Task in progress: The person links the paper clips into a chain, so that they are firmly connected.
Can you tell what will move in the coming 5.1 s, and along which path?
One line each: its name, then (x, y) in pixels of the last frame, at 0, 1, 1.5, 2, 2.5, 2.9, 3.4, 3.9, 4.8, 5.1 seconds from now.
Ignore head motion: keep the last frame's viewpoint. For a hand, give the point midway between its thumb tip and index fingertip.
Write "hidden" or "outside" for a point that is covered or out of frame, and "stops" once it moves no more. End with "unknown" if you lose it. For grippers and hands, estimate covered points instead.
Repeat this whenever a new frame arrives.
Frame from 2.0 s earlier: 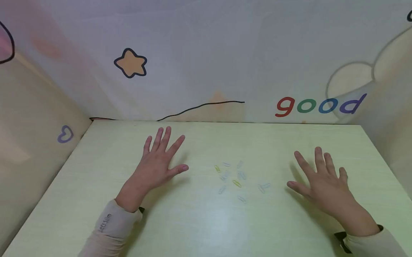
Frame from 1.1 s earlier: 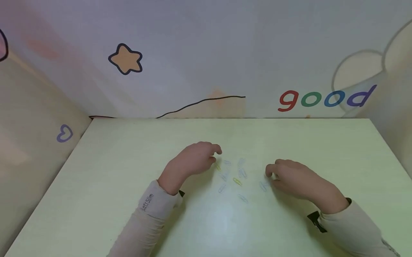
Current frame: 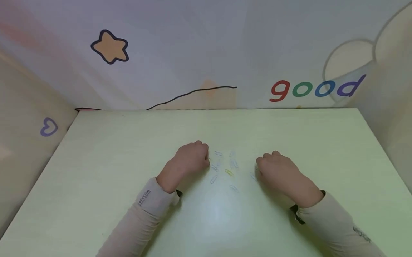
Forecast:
yellow paper clip: hidden hidden hidden hidden (219, 136) (226, 132) (231, 129) (231, 129) (233, 130) (235, 131)
pale blue paper clip: hidden hidden (258, 158) (260, 148) (254, 135) (244, 128) (239, 127) (238, 128) (237, 131) (237, 132)
left hand: (205, 158) (204, 163) (204, 162) (203, 147) (222, 136) (228, 128) (229, 129) (228, 125) (234, 124) (235, 122)
right hand: (264, 168) (263, 163) (263, 158) (260, 149) (256, 136) (246, 126) (241, 127) stops

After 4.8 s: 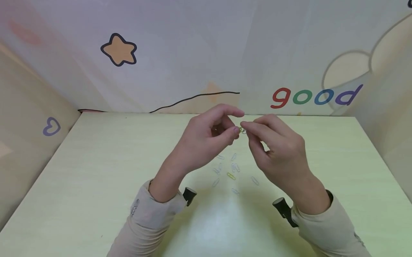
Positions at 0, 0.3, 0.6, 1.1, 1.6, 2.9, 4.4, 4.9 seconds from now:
pale blue paper clip: (243, 131) (244, 133) (243, 133) (244, 131) (245, 134) (251, 128) (247, 131) (235, 120)
left hand: (240, 125) (241, 123) (240, 122) (240, 121) (238, 120) (237, 130) (241, 139) (233, 132)
right hand: (247, 128) (245, 126) (245, 125) (240, 128) (246, 127) (257, 130) (257, 132) (251, 131)

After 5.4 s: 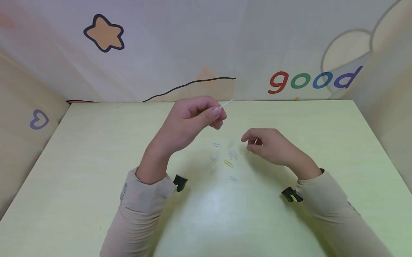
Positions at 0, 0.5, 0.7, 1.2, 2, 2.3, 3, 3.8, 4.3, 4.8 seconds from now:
yellow paper clip: hidden hidden hidden hidden hidden hidden hidden hidden (248, 136) (235, 145)
pale blue paper clip: (227, 104) (231, 106) (230, 107) (231, 108) (237, 117) (238, 121) (242, 122) (244, 122) (246, 127) (239, 136)
pale blue paper clip: (252, 167) (252, 167) (252, 167) (252, 167) (249, 144) (248, 130) (258, 120) (267, 119) (260, 124) (251, 132)
left hand: (223, 117) (225, 120) (226, 120) (227, 121) (233, 128) (233, 132) (234, 133) (237, 134) (246, 131) (245, 130)
right hand: (245, 143) (250, 161) (250, 163) (254, 163) (251, 139) (250, 126) (252, 121) (260, 117) (255, 122) (252, 128)

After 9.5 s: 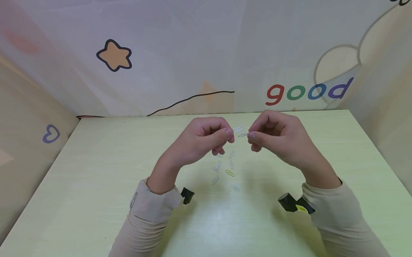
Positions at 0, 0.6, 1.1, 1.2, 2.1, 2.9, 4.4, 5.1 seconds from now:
yellow paper clip: hidden hidden hidden hidden hidden (243, 155) (216, 153) (213, 153)
pale blue paper clip: (238, 129) (240, 133) (241, 133) (241, 133) (240, 133) (242, 140) hidden hidden
left hand: (231, 138) (233, 141) (234, 141) (235, 142) (234, 141) (243, 146) (233, 141) (230, 141)
right hand: (250, 135) (251, 133) (252, 131) (253, 131) (255, 129) (251, 135) (245, 131) (232, 152)

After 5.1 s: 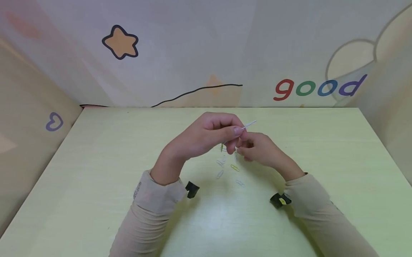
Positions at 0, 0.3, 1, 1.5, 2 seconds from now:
pale blue paper clip: (237, 158) (237, 158) (237, 158) (235, 158) (241, 142)
right hand: (239, 148) (238, 152) (236, 156) (237, 156) (240, 144)

